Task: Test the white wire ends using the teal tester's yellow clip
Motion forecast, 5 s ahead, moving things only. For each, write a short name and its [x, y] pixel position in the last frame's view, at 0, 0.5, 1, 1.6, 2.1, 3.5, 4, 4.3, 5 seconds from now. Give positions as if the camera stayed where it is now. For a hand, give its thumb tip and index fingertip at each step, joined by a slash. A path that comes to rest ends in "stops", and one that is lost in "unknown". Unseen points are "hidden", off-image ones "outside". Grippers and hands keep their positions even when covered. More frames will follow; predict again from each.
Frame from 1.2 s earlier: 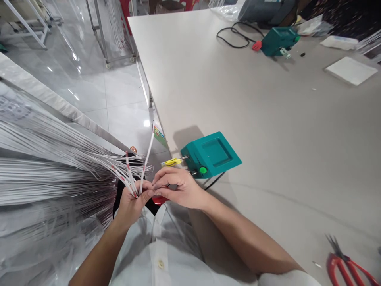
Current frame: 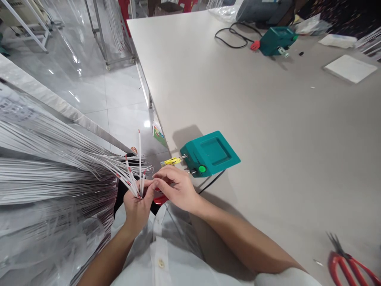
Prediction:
bunch of white wires with red tips: [137, 181] [138, 181] [135, 179] [138, 182] [134, 183] [135, 183] [125, 184] [130, 182] [131, 181]
left hand: [155, 184]/[155, 184] [156, 181]/[156, 184] [153, 181]/[152, 183] [156, 183]/[156, 186] [152, 182]/[152, 184] [153, 186]/[155, 188] [146, 183]/[147, 182] [150, 185]/[151, 184] [151, 184]/[151, 184]
right hand: [158, 177]/[155, 179] [157, 177]/[155, 182] [161, 188]/[156, 187] [158, 179]/[155, 182] [157, 180]/[154, 177] [156, 183]/[151, 185] [157, 179]/[158, 189] [155, 185]/[151, 176] [156, 180]/[157, 185]

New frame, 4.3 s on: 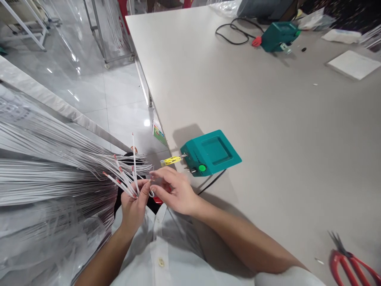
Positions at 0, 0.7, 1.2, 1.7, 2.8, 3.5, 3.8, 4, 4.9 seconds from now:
bunch of white wires with red tips: [130, 182] [130, 181] [133, 182] [131, 181] [141, 162] [147, 159] [144, 160] [143, 160] [130, 172]
left hand: [150, 184]/[150, 184] [150, 184]/[151, 184] [154, 184]/[154, 184] [153, 183]/[153, 184] [161, 168]/[158, 157] [163, 169]/[160, 157] [163, 170]/[159, 157] [163, 170]/[159, 158] [151, 178]/[152, 181]
right hand: [155, 184]/[150, 176] [156, 180]/[157, 185] [156, 180]/[151, 175] [160, 180]/[158, 183] [175, 157]/[177, 157] [177, 157]/[178, 157] [175, 165]/[173, 150] [176, 166]/[171, 147] [151, 178]/[150, 176]

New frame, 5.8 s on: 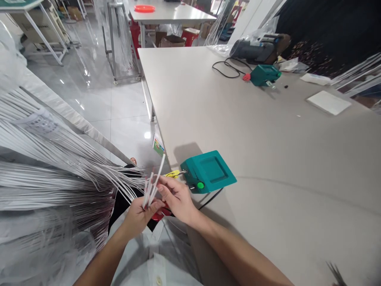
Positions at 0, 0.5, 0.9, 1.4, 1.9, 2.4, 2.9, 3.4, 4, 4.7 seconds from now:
bunch of white wires with red tips: [150, 191] [117, 185] [125, 187] [125, 188] [138, 189] [134, 191] [140, 192] [130, 192] [132, 187] [129, 189]
left hand: [160, 202]/[162, 209] [126, 180]/[136, 179] [144, 188]/[147, 183] [146, 190]/[147, 190] [154, 196]/[153, 197] [153, 194]/[152, 195] [156, 202]/[155, 203] [152, 202]/[152, 205] [153, 200]/[153, 200] [152, 195]/[151, 194]
right hand: [159, 185]/[153, 182] [166, 183]/[161, 184] [152, 200]/[151, 206] [155, 194]/[150, 193] [155, 194]/[154, 196] [158, 190]/[156, 195] [155, 201]/[151, 203] [153, 202]/[154, 203] [158, 195]/[153, 198] [159, 194]/[157, 195]

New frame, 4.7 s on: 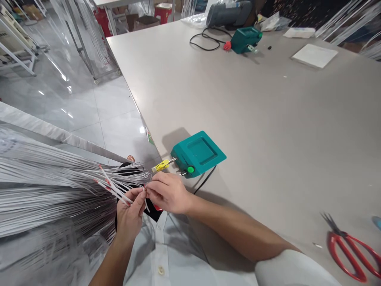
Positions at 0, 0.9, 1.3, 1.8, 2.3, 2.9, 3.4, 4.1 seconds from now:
bunch of white wires with red tips: [118, 191] [122, 195] [121, 194] [118, 193] [127, 193] [129, 181] [132, 175] [132, 177]
left hand: [144, 192]/[144, 191] [146, 194]/[145, 191] [144, 195]/[145, 193] [141, 192]/[140, 189] [148, 193]/[148, 192] [148, 183]/[147, 173] [152, 177]/[147, 167] [151, 178]/[147, 169]
right hand: [149, 189]/[147, 191] [149, 192]/[151, 194] [149, 191]/[149, 197] [147, 191]/[142, 188] [152, 192]/[155, 194] [168, 168]/[160, 161] [169, 162]/[167, 165] [170, 163]/[167, 164]

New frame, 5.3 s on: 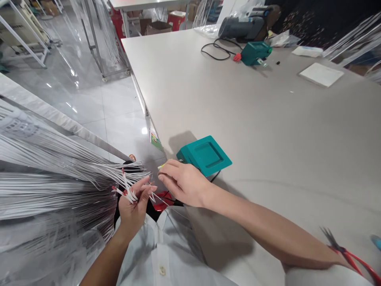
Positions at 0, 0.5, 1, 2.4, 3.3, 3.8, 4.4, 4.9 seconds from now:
bunch of white wires with red tips: [129, 191] [143, 200] [132, 190] [131, 188] [134, 173] [140, 172] [143, 172] [129, 176]
left hand: [151, 190]/[150, 179] [153, 195]/[155, 185] [155, 192]/[154, 181] [156, 193]/[155, 181] [153, 176]/[150, 166] [158, 174]/[155, 165] [159, 176]/[156, 165] [149, 178]/[146, 172]
right hand: [161, 178]/[160, 179] [161, 186]/[165, 193] [160, 185]/[161, 186] [162, 192]/[162, 190] [171, 168]/[164, 163] [174, 160]/[173, 163] [172, 171]/[168, 159] [162, 179]/[160, 168]

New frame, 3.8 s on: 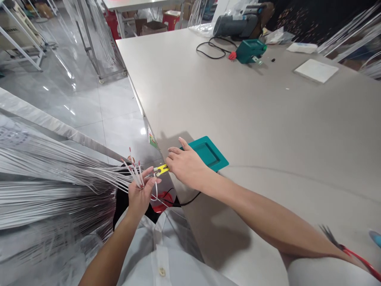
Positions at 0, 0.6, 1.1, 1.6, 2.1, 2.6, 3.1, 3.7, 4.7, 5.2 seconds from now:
bunch of white wires with red tips: [137, 175] [140, 175] [125, 180] [131, 191] [112, 182] [133, 172] [114, 177] [112, 184] [128, 189] [121, 190]
left hand: [155, 177]/[151, 168] [156, 178]/[153, 168] [145, 181]/[142, 175] [151, 190]/[152, 191] [135, 183]/[135, 179] [139, 182]/[142, 178] [123, 177]/[127, 178] [134, 184]/[134, 182] [147, 193]/[147, 194] [144, 193]/[145, 194]
right hand: [170, 162]/[170, 165] [169, 173]/[165, 161] [158, 182]/[156, 171] [148, 186]/[144, 188] [140, 205]/[134, 195] [136, 196]/[141, 207] [143, 196]/[146, 207] [147, 190]/[139, 185] [146, 192]/[144, 187] [144, 191]/[142, 193]

